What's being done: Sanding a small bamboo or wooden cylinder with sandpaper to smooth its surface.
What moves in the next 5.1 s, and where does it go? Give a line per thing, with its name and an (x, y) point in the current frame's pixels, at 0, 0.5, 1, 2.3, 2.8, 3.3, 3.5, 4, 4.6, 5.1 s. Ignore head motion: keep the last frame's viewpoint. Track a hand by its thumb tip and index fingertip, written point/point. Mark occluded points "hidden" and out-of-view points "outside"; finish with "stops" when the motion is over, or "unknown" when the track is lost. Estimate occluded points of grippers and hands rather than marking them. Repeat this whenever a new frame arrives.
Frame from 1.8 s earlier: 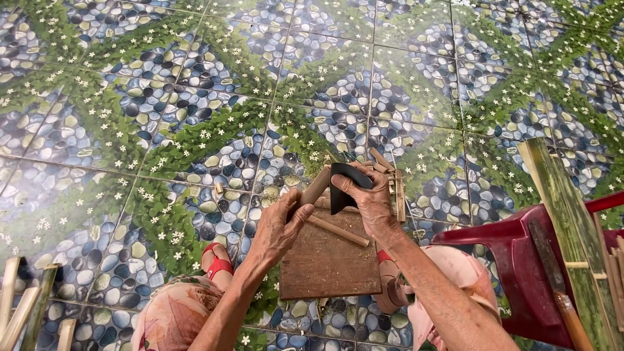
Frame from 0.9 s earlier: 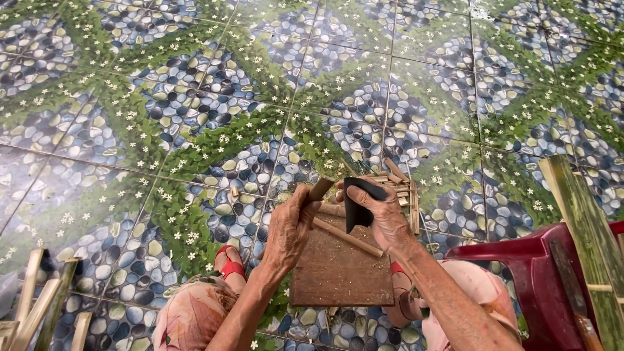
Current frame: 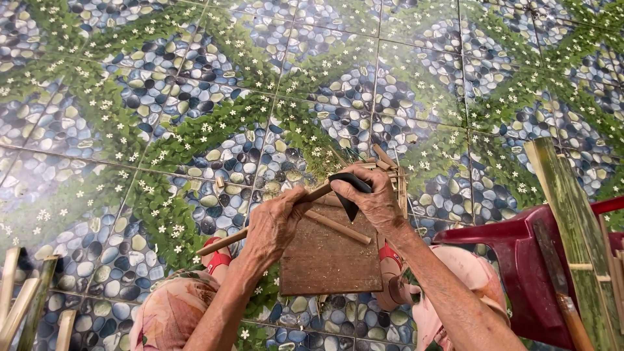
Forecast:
brown bamboo strip: (275, 216) (278, 215) (276, 224) (329, 198) (331, 197) (329, 196) (335, 198) (342, 199) (322, 191) (322, 196)
black folded sandpaper: (349, 191) (348, 190) (345, 187) (354, 171) (356, 170) (354, 169) (360, 170) (369, 166) (365, 169) (358, 171)
left hand: (310, 202)/(310, 202) (306, 202)/(304, 204) (315, 204)/(309, 186) (330, 204)/(335, 209) (333, 205)/(336, 208) (324, 204)/(332, 209) (330, 209)/(337, 208) (336, 214)/(339, 216) (321, 197)/(326, 202) (318, 205)/(317, 217)
right hand: (331, 181)/(333, 185) (325, 178)/(328, 171) (328, 172)/(333, 169) (347, 149)/(335, 154) (352, 148)/(339, 153) (347, 148)/(342, 149) (358, 153)/(352, 153) (367, 149)/(353, 158) (348, 155)/(350, 151) (337, 162)/(342, 155)

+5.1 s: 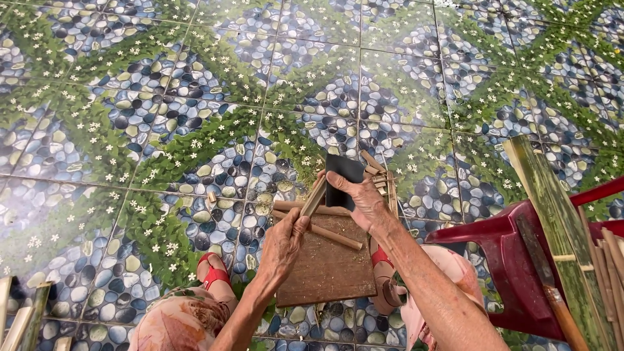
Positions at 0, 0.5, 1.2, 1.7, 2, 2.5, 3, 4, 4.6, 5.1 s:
brown bamboo strip: (310, 207) (308, 203) (297, 205) (301, 209) (302, 211) (303, 210) (302, 207) (300, 206) (301, 208) (304, 210)
black folded sandpaper: (343, 180) (343, 182) (336, 188) (343, 194) (335, 192) (332, 193) (331, 191) (334, 191) (331, 190) (340, 196)
left hand: (306, 216)/(307, 228) (304, 212)/(303, 231) (293, 212)/(291, 222) (302, 204)/(304, 228) (300, 214)/(299, 232) (301, 213)/(298, 233) (300, 212)/(296, 228) (300, 210)/(297, 226) (301, 211)/(297, 234) (298, 212)/(299, 239)
right hand: (322, 174)/(327, 166) (314, 173)/(318, 167) (323, 181)/(312, 183) (329, 189)/(313, 189) (323, 183)/(308, 189) (318, 179)/(307, 187) (317, 177)/(307, 187) (316, 180)/(309, 180) (319, 181)/(309, 182) (322, 187)/(305, 192)

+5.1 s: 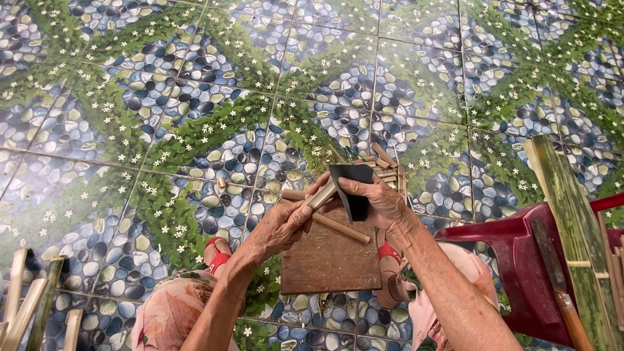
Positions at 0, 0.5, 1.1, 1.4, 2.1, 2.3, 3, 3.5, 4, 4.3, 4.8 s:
brown bamboo strip: (315, 201) (319, 203) (315, 200) (314, 195) (311, 191) (313, 191) (313, 208) (313, 206) (286, 224) (282, 226) (296, 170)
black folded sandpaper: (353, 189) (361, 172) (348, 181) (348, 181) (353, 179) (347, 184) (344, 191) (339, 191) (336, 190) (332, 191) (359, 173)
left hand: (309, 203)/(308, 230) (315, 202)/(311, 228) (322, 211)/(321, 213) (312, 197)/(312, 222) (310, 194)/(306, 223) (311, 197)/(305, 224) (315, 207)/(304, 233) (316, 206)/(304, 233) (314, 204)/(303, 229) (312, 200)/(302, 228) (295, 192)/(296, 193)
right hand: (335, 180)/(317, 183) (351, 158)/(347, 158) (334, 168)/(327, 171) (332, 172)/(333, 167) (337, 167)/(334, 171) (328, 175)/(327, 178) (326, 182)/(318, 190) (321, 179)/(317, 185) (319, 179)/(319, 180) (319, 183)/(321, 175) (356, 160)/(360, 162)

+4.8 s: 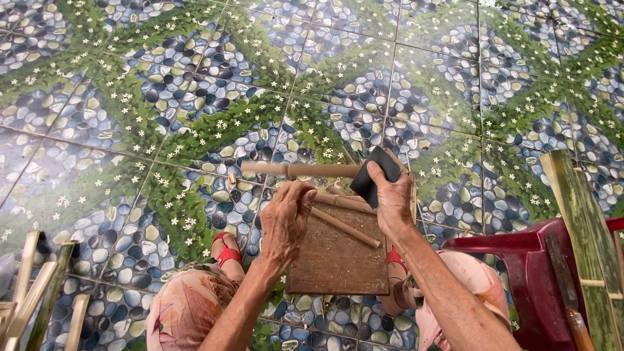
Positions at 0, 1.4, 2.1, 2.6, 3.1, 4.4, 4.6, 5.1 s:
brown bamboo strip: (310, 170) (270, 178) (267, 178) (292, 198) (333, 197) (332, 197) (335, 202) (328, 202)
black folded sandpaper: (373, 176) (338, 207) (334, 214) (353, 189) (370, 178) (375, 183) stops
left hand: (310, 191)/(310, 192) (255, 168)/(260, 154) (260, 170)/(271, 159) (290, 181)/(299, 177) (331, 206)/(336, 207) (326, 206)/(335, 213) (330, 210)/(331, 221) (335, 215)/(329, 201)
right hand: (371, 163)/(374, 166) (328, 198)/(334, 199) (310, 209)/(315, 207) (336, 184)/(342, 178) (360, 166)/(364, 161) (357, 169)/(349, 167) (360, 168)/(350, 177) (360, 165)/(352, 170)

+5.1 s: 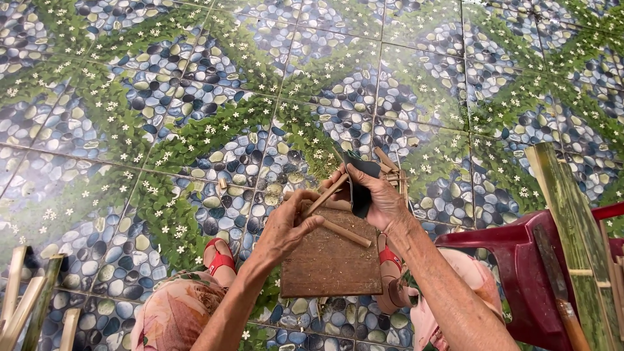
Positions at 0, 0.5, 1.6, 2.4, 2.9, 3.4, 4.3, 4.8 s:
black folded sandpaper: (362, 184) (359, 188) (355, 185) (354, 189) (333, 190) (358, 173) (347, 184) (346, 183)
left hand: (322, 217)/(316, 203) (313, 207)/(312, 223) (315, 205)/(310, 228) (318, 211)/(309, 231) (314, 203)/(312, 222) (305, 201)/(308, 212) (316, 210)/(314, 215) (311, 207)/(312, 217)
right hand: (345, 166)/(337, 171) (342, 178)/(340, 174) (338, 171)/(326, 173) (339, 178)/(329, 191) (318, 187)/(321, 174) (351, 154)/(347, 147) (329, 171)/(336, 171) (328, 173)/(335, 164)

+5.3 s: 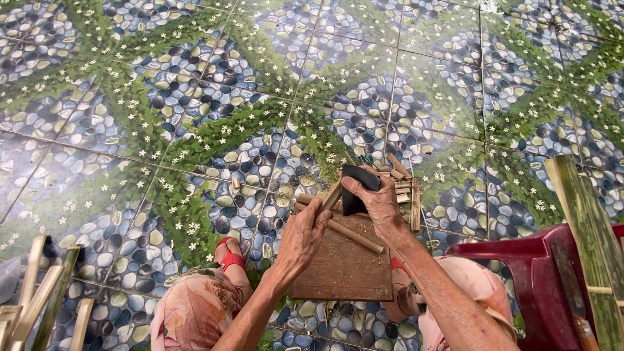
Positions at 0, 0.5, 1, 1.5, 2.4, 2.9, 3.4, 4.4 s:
brown bamboo strip: (329, 203) (329, 204) (322, 221) (322, 221) (333, 217) (335, 217) (337, 204) (330, 198)
black folded sandpaper: (358, 188) (359, 184) (364, 178) (357, 182) (360, 182) (356, 181) (380, 175) (373, 184)
left hand: (328, 212)/(326, 220) (335, 213)/(332, 206) (318, 196)/(275, 149) (308, 187)/(255, 148) (339, 219)/(343, 216) (342, 219)/(348, 214) (331, 214)/(341, 218) (324, 203)/(327, 214)
right hand: (335, 177)/(342, 173) (346, 170)/(351, 168) (351, 169)/(358, 165) (347, 175)/(358, 172) (346, 169)/(354, 164) (342, 163)/(350, 162) (375, 154)/(365, 159) (361, 169)/(352, 173)

